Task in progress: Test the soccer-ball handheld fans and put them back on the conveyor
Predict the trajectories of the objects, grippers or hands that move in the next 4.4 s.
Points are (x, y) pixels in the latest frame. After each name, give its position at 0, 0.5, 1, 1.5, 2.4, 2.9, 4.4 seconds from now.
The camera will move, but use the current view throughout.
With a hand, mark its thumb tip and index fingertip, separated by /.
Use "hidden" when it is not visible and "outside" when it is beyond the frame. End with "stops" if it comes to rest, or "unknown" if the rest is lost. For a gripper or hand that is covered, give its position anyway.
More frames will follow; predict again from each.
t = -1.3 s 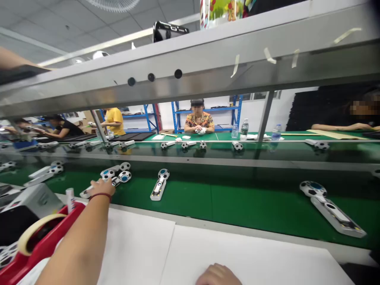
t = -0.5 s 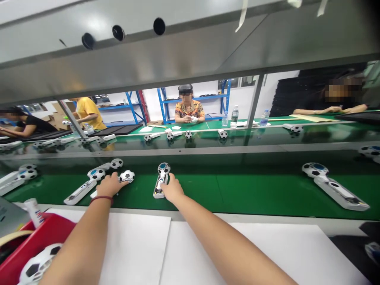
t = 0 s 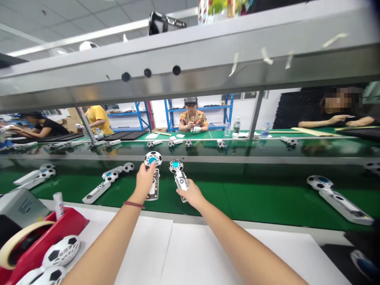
soccer-ball handheld fan: (153, 174) (207, 209) (209, 223) (210, 225) stops
soccer-ball handheld fan: (180, 179) (253, 231) (247, 229) (243, 228) (243, 228) (241, 229) (240, 230)
left hand: (154, 162)/(153, 165) (208, 194)/(198, 185) (220, 238)/(209, 218) (222, 238)/(211, 217) (222, 238)/(211, 219) (223, 242)/(211, 218) (222, 244)/(212, 221)
right hand: (177, 190)/(182, 182) (242, 200)/(231, 195) (240, 240)/(234, 223) (237, 242)/(231, 221) (240, 245)/(229, 221) (238, 250)/(228, 220) (237, 251)/(229, 221)

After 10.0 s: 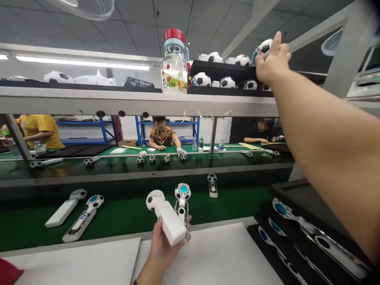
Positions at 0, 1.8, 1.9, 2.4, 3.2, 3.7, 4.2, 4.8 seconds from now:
soccer-ball handheld fan: (263, 54) (270, 58) (270, 58) hidden hidden hidden hidden hidden
soccer-ball handheld fan: (183, 207) (215, 232) (212, 230) (197, 242) (196, 242) (196, 244) (195, 244) (196, 247)
soccer-ball handheld fan: (166, 216) (195, 194) stops
soccer-ball handheld fan: (84, 219) (137, 199) (147, 206) (176, 241) (178, 252) stops
left hand: (164, 214)/(180, 212) (143, 198)/(141, 197) (145, 197)/(148, 198) (177, 238)/(167, 224) (184, 262)/(178, 241) (184, 262)/(176, 240) (186, 265)/(175, 240) (186, 267)/(175, 241)
right hand: (259, 59)/(283, 34) (211, 216)/(213, 203) (209, 222)/(211, 205) (198, 258)/(195, 230) (194, 256)/(192, 242) (195, 255)/(193, 243) (195, 263)/(191, 243) (195, 269)/(191, 245)

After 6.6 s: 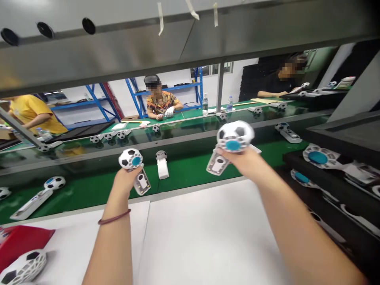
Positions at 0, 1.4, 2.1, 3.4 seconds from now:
soccer-ball handheld fan: (228, 147) (206, 160) (211, 161) (210, 163)
right hand: (221, 150)/(221, 148) (208, 149)/(200, 127) (212, 150)/(205, 123) (209, 152)/(208, 116)

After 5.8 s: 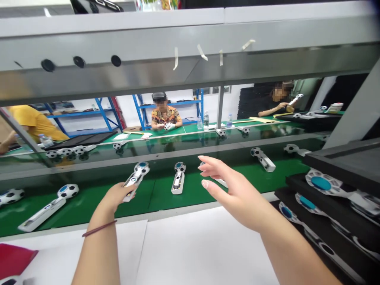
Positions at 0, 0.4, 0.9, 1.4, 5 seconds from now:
soccer-ball handheld fan: (135, 180) (222, 180) (229, 190) (232, 191) (209, 178)
soccer-ball handheld fan: (49, 208) (49, 208) (49, 208) (49, 208) (156, 180)
left hand: (140, 184)/(136, 188) (223, 204)/(212, 181) (231, 201)/(225, 192) (237, 203)/(224, 189) (158, 182)/(157, 188)
right hand: (204, 181)/(201, 157) (227, 148)/(226, 142) (228, 152)/(221, 145) (230, 152)/(223, 145) (225, 166)/(220, 147)

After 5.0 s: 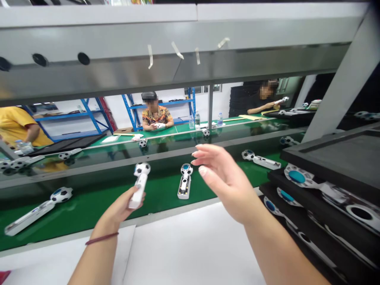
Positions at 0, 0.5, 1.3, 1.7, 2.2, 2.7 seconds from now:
soccer-ball handheld fan: (140, 185) (198, 198) (199, 199) stops
left hand: (143, 187)/(142, 193) (203, 204)/(196, 191) (205, 206)/(198, 188) (204, 213)/(199, 190) (206, 211)/(200, 189) (206, 213)/(191, 180)
right hand: (201, 168)/(196, 149) (188, 167)/(195, 146) (188, 170)/(195, 146) (189, 172)/(196, 145) (187, 174)/(194, 146) (195, 162)/(198, 139)

